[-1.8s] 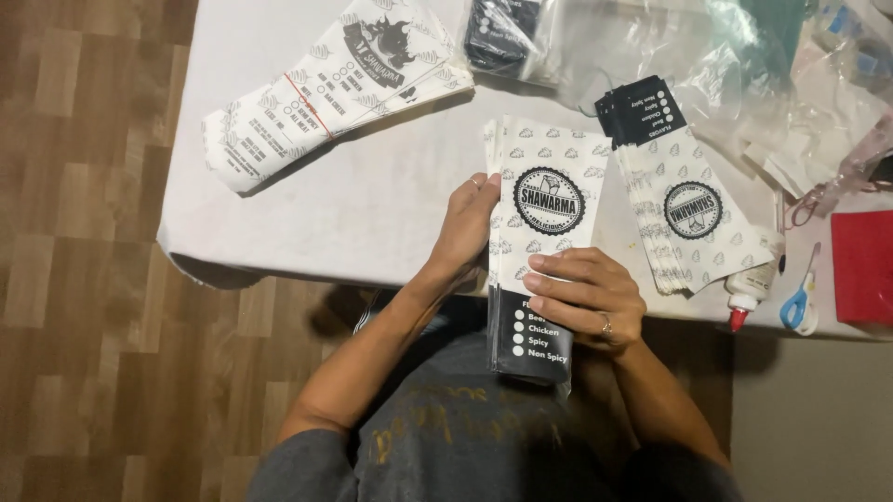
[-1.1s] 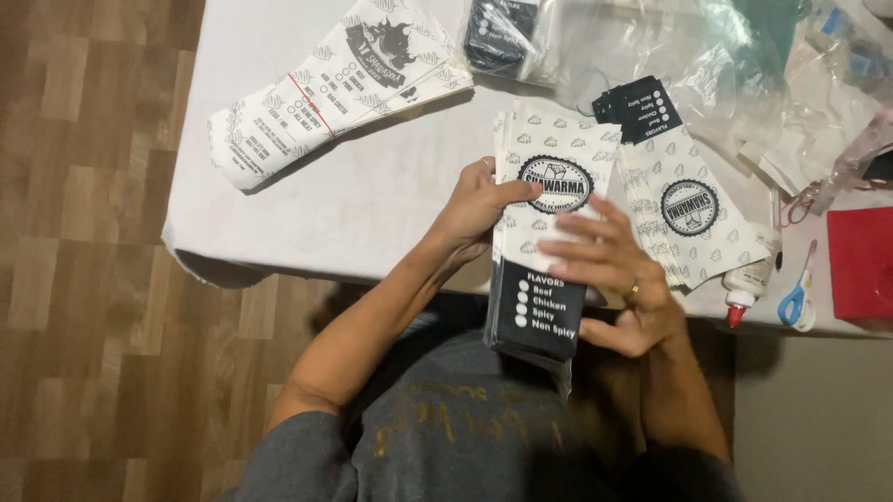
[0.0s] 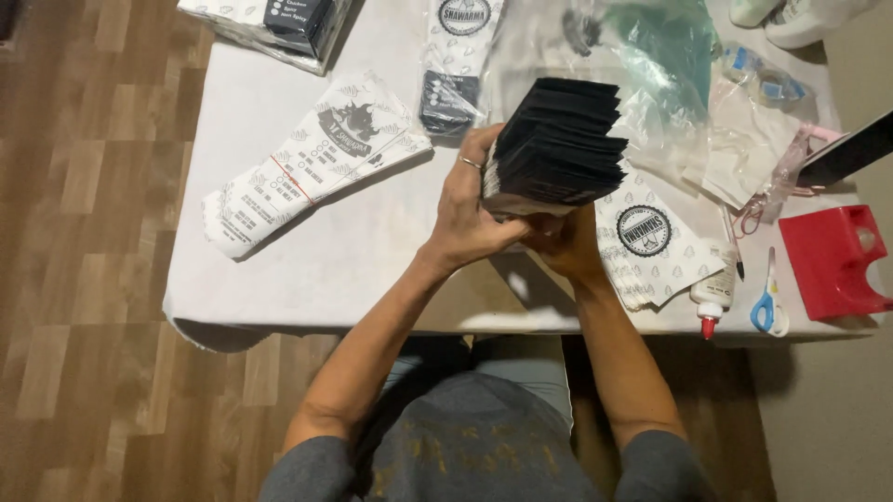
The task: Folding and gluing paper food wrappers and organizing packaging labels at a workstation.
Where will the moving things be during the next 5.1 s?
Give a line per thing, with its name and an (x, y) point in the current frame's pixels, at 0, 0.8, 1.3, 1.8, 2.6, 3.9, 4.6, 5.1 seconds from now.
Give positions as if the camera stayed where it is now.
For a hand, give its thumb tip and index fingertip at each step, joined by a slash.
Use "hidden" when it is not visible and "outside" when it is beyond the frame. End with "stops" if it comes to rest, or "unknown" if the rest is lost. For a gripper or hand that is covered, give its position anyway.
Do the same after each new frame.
thick stack of black-and-white shawarma wrappers: (553, 162) (562, 159) (559, 151) (557, 148) (555, 138) stops
left hand: (529, 210)/(509, 126) (556, 204)/(510, 94) (559, 199)/(506, 85) (542, 196)/(506, 83) (556, 175)/(507, 59) stops
right hand: (541, 204)/(553, 159) (554, 214)/(641, 68) (602, 195)/(608, 50) (620, 52)/(629, 52) (600, 44)/(607, 29) (640, 89)/(662, 62) (625, 75)/(644, 69) (639, 70)/(668, 36)

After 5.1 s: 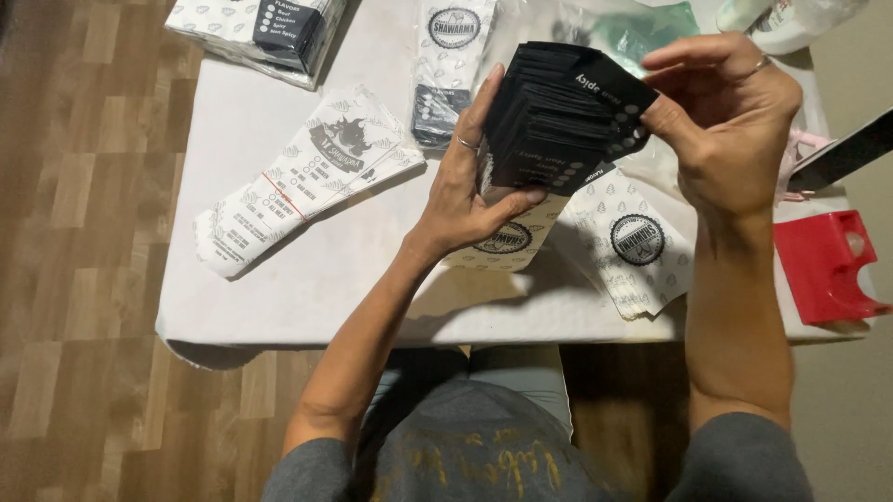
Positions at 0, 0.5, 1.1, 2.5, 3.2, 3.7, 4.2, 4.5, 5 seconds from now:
left hand: (544, 193)/(488, 82) (543, 198)/(481, 85) (542, 215)/(485, 101) (538, 208)/(485, 96) (537, 206)/(484, 96) (546, 213)/(475, 96) (525, 219)/(473, 113) (513, 212)/(499, 126) (521, 223)/(464, 129)
right hand: (623, 91)/(651, 59) (675, 105)/(664, 39) (597, 234)/(653, 43) (638, 111)/(655, 107) (617, 131)/(635, 126) (619, 158)/(668, 83) (531, 236)/(532, 175) (534, 203)/(542, 161) (515, 225)/(537, 178)

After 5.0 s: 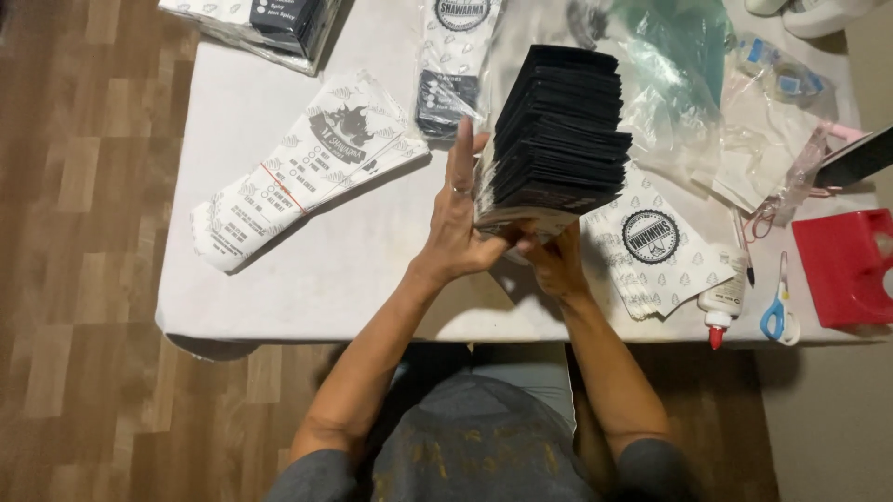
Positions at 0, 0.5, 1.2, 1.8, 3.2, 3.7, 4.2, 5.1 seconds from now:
thick stack of black-and-white shawarma wrappers: (553, 160) (550, 152) (469, 178) (462, 172) (456, 193) (453, 196) (457, 197) (461, 205)
left hand: (529, 221)/(471, 122) (517, 208)/(484, 131) (461, 182)/(459, 171) (465, 177)/(445, 157) (461, 207)/(452, 189) (460, 208)/(451, 189) (460, 211)/(449, 195) (463, 222)/(452, 204)
right hand: (523, 220)/(547, 171) (531, 226)/(570, 166) (544, 231)/(547, 221) (594, 211)/(592, 213) (572, 253)/(582, 226) (565, 263)/(584, 230) (570, 256)/(589, 229) (567, 257)/(586, 239)

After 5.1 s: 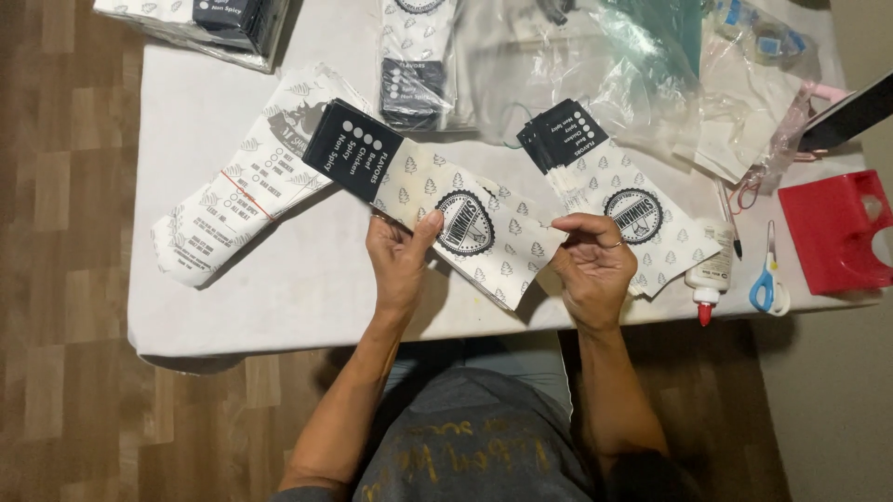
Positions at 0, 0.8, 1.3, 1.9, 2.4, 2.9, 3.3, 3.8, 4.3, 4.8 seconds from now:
right hand: (546, 247)/(565, 227) (548, 236)/(560, 220) (552, 227)/(577, 236) (548, 239)/(563, 238) (551, 242)/(567, 225) (535, 249)/(577, 219) (540, 231)/(575, 213) (525, 234)/(555, 212) (531, 231)/(563, 213) (520, 239)/(551, 215)

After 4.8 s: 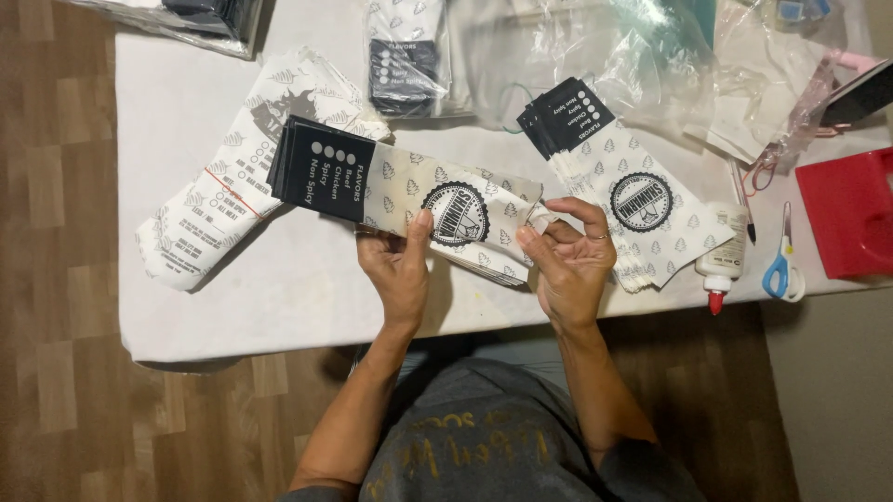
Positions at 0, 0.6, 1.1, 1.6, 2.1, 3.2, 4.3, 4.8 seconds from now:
right hand: (519, 234)/(551, 208) (528, 230)/(568, 207) (521, 235)/(572, 205) (519, 240)/(571, 206) (530, 227)/(577, 212) (511, 243)/(559, 185) (557, 230)/(605, 176) (525, 215)/(534, 205)

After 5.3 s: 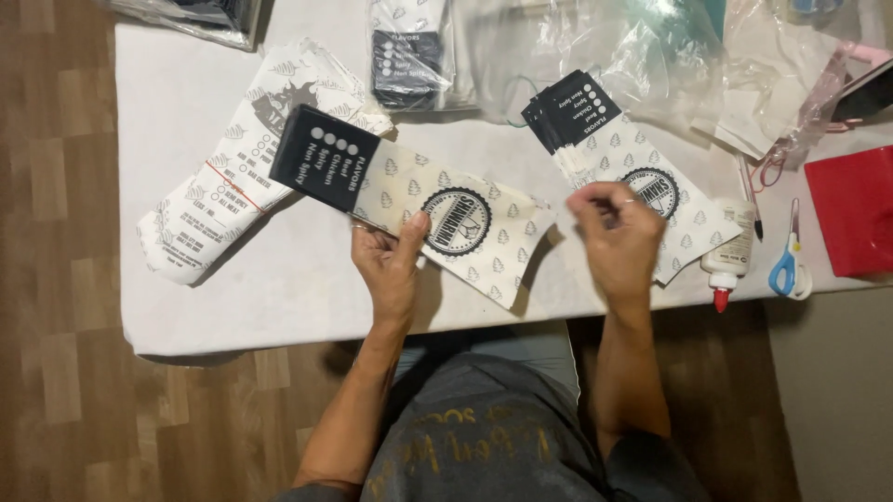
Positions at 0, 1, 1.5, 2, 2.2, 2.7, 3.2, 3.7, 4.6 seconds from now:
thick stack of black-and-white shawarma wrappers: (412, 199) (408, 200) (396, 212) (396, 217) (398, 216) (403, 211) (410, 199) (433, 184) (409, 207)
left hand: (422, 209)/(398, 190) (416, 216)/(409, 214) (417, 240)/(404, 227) (414, 248)/(399, 232) (416, 250)/(411, 243) (423, 235)/(428, 251) (428, 213)/(418, 205) (431, 191)/(405, 175) (421, 229)/(392, 194)
right hand: (563, 205)/(567, 203) (520, 264)/(514, 263) (540, 241)/(562, 208) (536, 240)/(559, 220) (532, 240)/(553, 236) (532, 239)/(552, 221) (543, 215)/(566, 204) (565, 215)/(583, 193) (544, 278)/(551, 277)

